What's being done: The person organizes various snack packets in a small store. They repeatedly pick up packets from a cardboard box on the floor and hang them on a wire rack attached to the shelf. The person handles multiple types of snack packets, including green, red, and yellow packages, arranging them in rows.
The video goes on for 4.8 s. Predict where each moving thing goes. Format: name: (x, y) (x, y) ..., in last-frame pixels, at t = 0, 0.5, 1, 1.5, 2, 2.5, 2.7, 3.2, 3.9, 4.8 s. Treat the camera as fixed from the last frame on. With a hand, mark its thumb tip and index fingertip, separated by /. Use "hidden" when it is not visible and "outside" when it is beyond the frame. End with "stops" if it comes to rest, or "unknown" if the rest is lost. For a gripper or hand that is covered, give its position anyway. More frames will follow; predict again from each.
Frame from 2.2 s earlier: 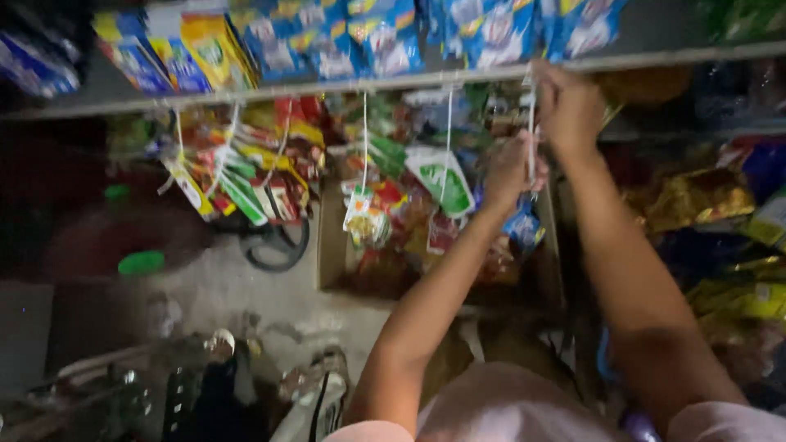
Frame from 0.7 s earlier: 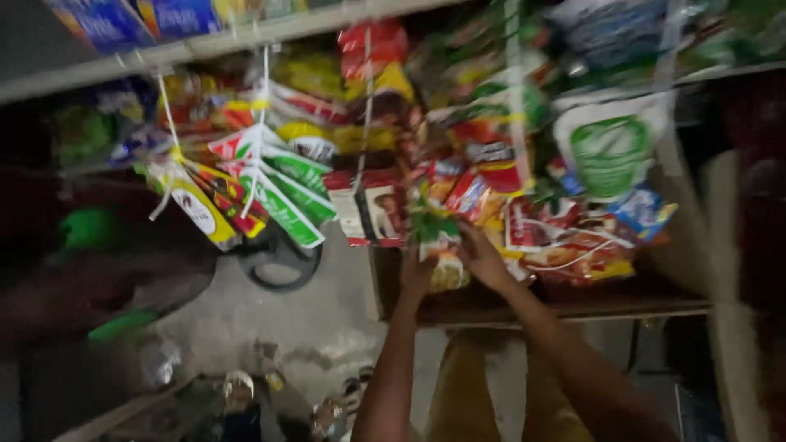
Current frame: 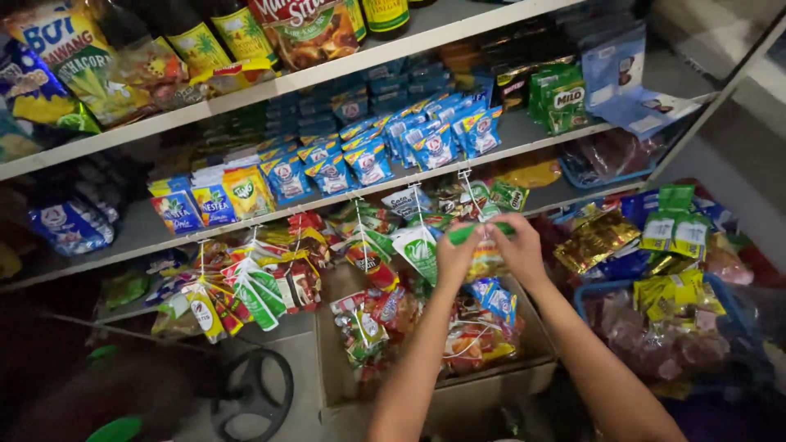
green and yellow seasoning packet: (484, 249) (481, 207) (469, 212) stops
red Crispy Fry packet: hidden hidden hidden hidden (379, 357) (388, 360) (380, 366) (434, 328) (485, 255) (479, 247)
left hand: (481, 229)/(479, 230) (466, 216)/(448, 203) (465, 260)/(466, 249) (386, 352)/(388, 348) (377, 367)/(372, 353) (379, 362)/(371, 352) (380, 366)/(380, 358) (433, 332)/(434, 325) (477, 238)/(473, 239) (463, 230)/(466, 229)
right hand: (489, 230)/(492, 225) (500, 199)/(502, 188) (467, 265)/(469, 263) (405, 351)/(404, 350) (385, 353)/(386, 347) (392, 380)/(390, 376) (377, 360)/(373, 357) (422, 327)/(418, 315) (490, 233)/(489, 230) (484, 226)/(483, 223)

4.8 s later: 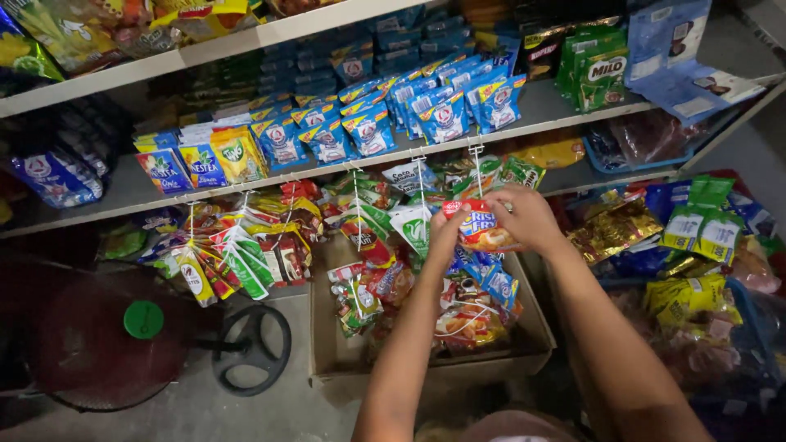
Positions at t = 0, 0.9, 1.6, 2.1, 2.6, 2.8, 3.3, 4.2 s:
red Crispy Fry packet: (481, 226) (488, 194) (488, 194) (488, 194) (488, 194) (488, 194) (488, 194) hidden
red Crispy Fry packet: (393, 282) (393, 282) (402, 268) (396, 311) (471, 301) (496, 281) (494, 250) (469, 228)
left hand: (466, 206)/(469, 205) (483, 273)/(474, 252) (395, 295)/(391, 294) (400, 309)/(398, 308) (476, 285)/(475, 280) (497, 254)/(496, 249) (488, 224)/(485, 220) (484, 272)/(484, 268)
right hand: (488, 204)/(487, 201) (479, 256)/(480, 253) (408, 266)/(417, 250) (411, 305)/(413, 302) (482, 287)/(482, 286) (506, 253)/(507, 250) (501, 224)/(498, 219) (497, 257)/(504, 254)

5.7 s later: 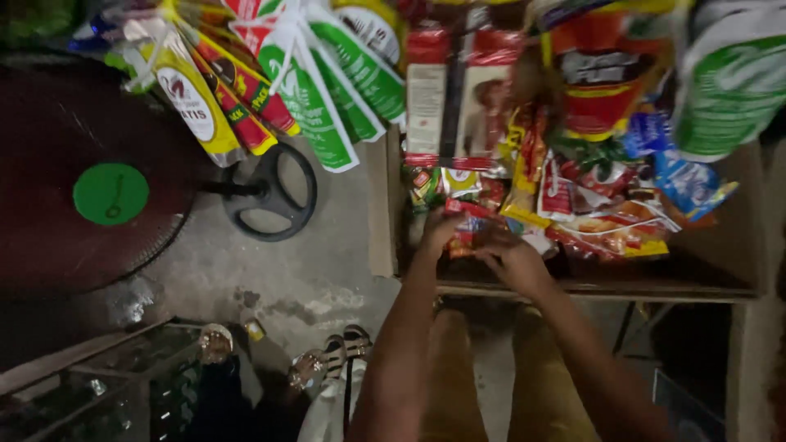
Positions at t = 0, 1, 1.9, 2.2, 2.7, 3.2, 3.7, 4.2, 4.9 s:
red Crispy Fry packet: (470, 227) outside outside outside outside stops
yellow Patis pouch: (461, 179) (461, 179) (461, 179) (461, 179) (461, 179) (461, 179) (440, 152) (483, 226) (661, 250)
left hand: (464, 209)/(464, 206) outside outside outside (561, 266)/(568, 261) (458, 209)/(456, 201) (437, 204)/(434, 177) (475, 237)/(477, 210) (623, 197)/(611, 189)
right hand: (480, 261)/(480, 251) outside outside outside (625, 240)/(617, 221) (462, 193)/(467, 185) (462, 181)/(468, 178) (517, 219)/(509, 220) (640, 171)/(633, 156)

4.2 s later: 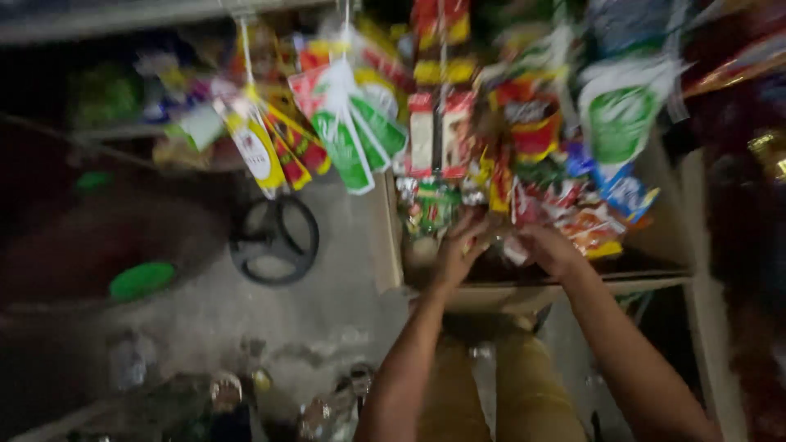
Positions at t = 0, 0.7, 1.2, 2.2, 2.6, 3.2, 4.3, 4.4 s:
yellow Patis pouch: (494, 227) (626, 202) (612, 165) (598, 150) (571, 140) stops
yellow Patis pouch: hidden hidden hidden hidden hidden hidden (553, 249) (572, 255)
left hand: (486, 241)/(486, 216) (610, 177)/(599, 171) (602, 147)/(590, 142) (576, 102)/(564, 103) (544, 159)/(525, 160) (484, 227)/(481, 217) (554, 239)/(544, 223) (576, 242)/(576, 217)
right hand: (522, 225)/(515, 227) (620, 157)/(613, 147) (609, 143)/(606, 134) (630, 139)/(631, 127) (566, 192)/(557, 179) (507, 183)/(509, 168) (580, 235)/(586, 220) (605, 217)/(607, 204)

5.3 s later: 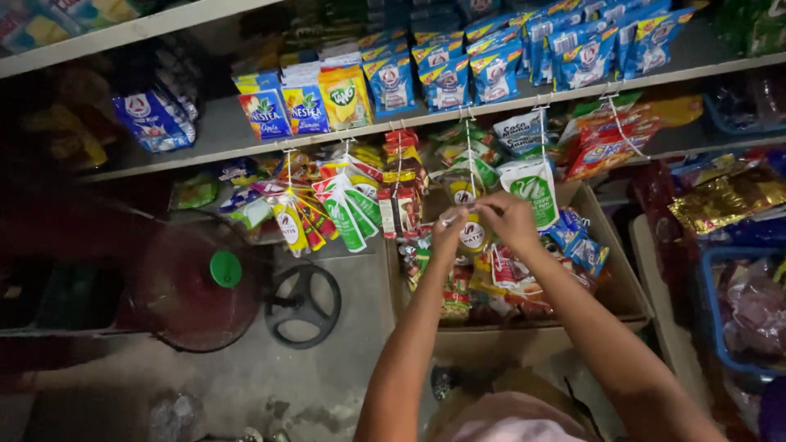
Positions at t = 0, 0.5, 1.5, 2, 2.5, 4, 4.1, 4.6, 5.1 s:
yellow Patis pouch: (470, 232) (468, 234) (462, 206) stops
red Crispy Fry packet: hidden hidden hidden hidden hidden (568, 248) (591, 234) (624, 178) (607, 168)
left hand: (464, 212)/(467, 208) (466, 216)/(470, 210) (455, 233)/(450, 230) (434, 288)/(435, 286) (433, 281)/(429, 276) (562, 223)/(561, 220) (581, 206)/(574, 204) (609, 159)/(597, 156) (583, 156)/(570, 153)
right hand: (479, 208)/(479, 203) (481, 216)/(480, 208) (476, 253)/(476, 241) (453, 248)/(456, 243) (453, 268)/(462, 271) (571, 224)/(573, 218) (596, 208)/(597, 202) (628, 161)/(630, 155) (619, 153)/(629, 144)

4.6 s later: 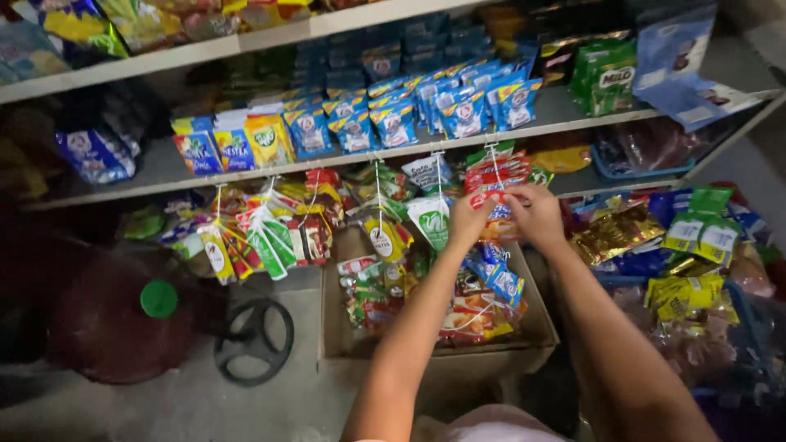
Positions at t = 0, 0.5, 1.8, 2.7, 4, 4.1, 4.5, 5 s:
red Crispy Fry packet: (496, 214) (493, 205) hidden (480, 207) hidden hidden hidden hidden
red Crispy Fry packet: hidden hidden (386, 302) (455, 301) (491, 206) (492, 205) (493, 202) hidden
left hand: (497, 197)/(491, 194) (484, 193)/(476, 191) (375, 312)/(368, 306) (447, 288)/(448, 288) (477, 185)/(477, 181) (480, 194)/(475, 188) (473, 272)/(474, 272) (375, 329)/(377, 324)
right hand: (506, 198)/(508, 193) (508, 191)/(516, 184) (387, 300)/(396, 287) (450, 297)/(452, 290) (504, 190)/(511, 186) (504, 197)/(509, 201) (483, 267)/(486, 269) (383, 327)/(385, 324)

